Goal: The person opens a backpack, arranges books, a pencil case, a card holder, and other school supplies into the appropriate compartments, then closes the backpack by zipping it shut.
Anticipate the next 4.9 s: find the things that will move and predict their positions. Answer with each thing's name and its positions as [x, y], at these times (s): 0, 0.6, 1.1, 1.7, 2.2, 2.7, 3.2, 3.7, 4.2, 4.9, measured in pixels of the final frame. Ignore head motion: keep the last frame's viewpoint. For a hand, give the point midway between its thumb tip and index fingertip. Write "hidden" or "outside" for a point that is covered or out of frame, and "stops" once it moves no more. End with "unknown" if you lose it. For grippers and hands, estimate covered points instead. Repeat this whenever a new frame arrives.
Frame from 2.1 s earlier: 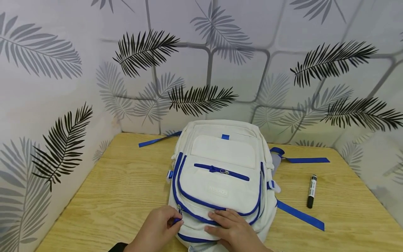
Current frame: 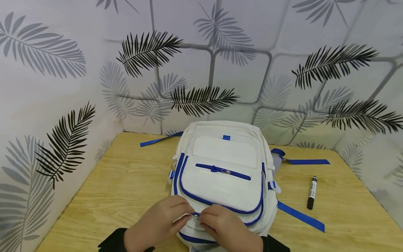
left hand: [195, 210] [196, 203] [195, 203] [194, 202] [194, 202] [194, 203] [194, 201] [186, 197] stops
right hand: [200, 217] [207, 213] [216, 217] [229, 220] [241, 220] [260, 221] [265, 220] [264, 213] [269, 201] [270, 184]

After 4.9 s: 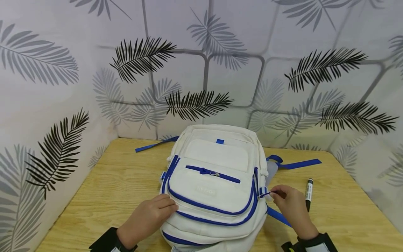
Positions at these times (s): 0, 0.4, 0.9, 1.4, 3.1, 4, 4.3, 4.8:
left hand: [178, 203] [178, 203] [178, 204] [177, 204] [165, 187] [191, 193] unknown
right hand: [266, 187] [266, 177] [263, 167] [261, 164] unknown

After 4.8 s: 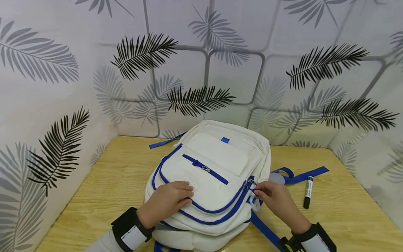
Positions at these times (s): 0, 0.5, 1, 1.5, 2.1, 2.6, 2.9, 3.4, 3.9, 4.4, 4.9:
left hand: [194, 192] [195, 192] [193, 194] [193, 193] [193, 193] [194, 192] [194, 193] [195, 196] [212, 219] [204, 212] [189, 207]
right hand: [252, 186] [245, 197] [241, 202] [234, 209] [226, 214] [217, 220] [210, 222] [208, 222] [211, 217] [219, 203] [220, 203]

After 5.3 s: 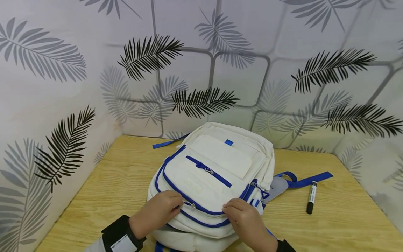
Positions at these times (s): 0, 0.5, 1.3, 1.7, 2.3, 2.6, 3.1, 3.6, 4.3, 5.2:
white backpack with blue trim: [213, 184] [214, 184] [214, 184] [215, 184] [221, 184] [223, 185] [227, 186] [227, 185] [233, 188] [234, 188]
left hand: [184, 201] [176, 190] [163, 173] [163, 172] [172, 179] [175, 181] [178, 188] [185, 178] [194, 193] [213, 200]
right hand: [223, 205] [225, 205] [226, 206] [227, 204] [245, 207] [249, 207] [257, 206] [268, 194] [276, 189] [299, 197]

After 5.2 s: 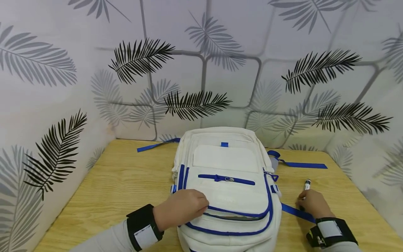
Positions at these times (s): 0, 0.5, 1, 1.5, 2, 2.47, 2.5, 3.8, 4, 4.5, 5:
black and white marker: [305, 194] [305, 194] [303, 193] [307, 189] [262, 192] [241, 188] [239, 188] [238, 187] hidden hidden hidden
left hand: [206, 201] [206, 185] [202, 173] [201, 169] [202, 169] [202, 168] [202, 168] [205, 179] [205, 185] [204, 200] [203, 199]
right hand: [292, 195] [298, 195] [304, 201] [309, 197] [275, 198] [252, 189] [251, 188] [262, 184] [258, 189] [256, 207] [254, 209]

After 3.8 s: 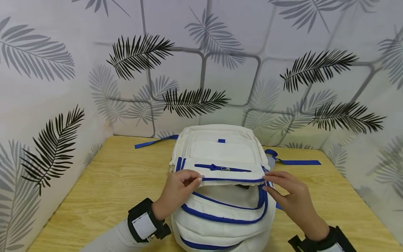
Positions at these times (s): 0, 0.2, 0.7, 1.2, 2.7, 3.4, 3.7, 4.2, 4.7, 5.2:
left hand: [204, 176] [203, 182] [202, 196] [201, 195] [187, 201] [201, 208] [211, 211] [214, 214] [215, 219] [208, 209]
right hand: [259, 181] [255, 186] [252, 204] [251, 205] [238, 208] [239, 209] [240, 210] [227, 215] [213, 218] [219, 217]

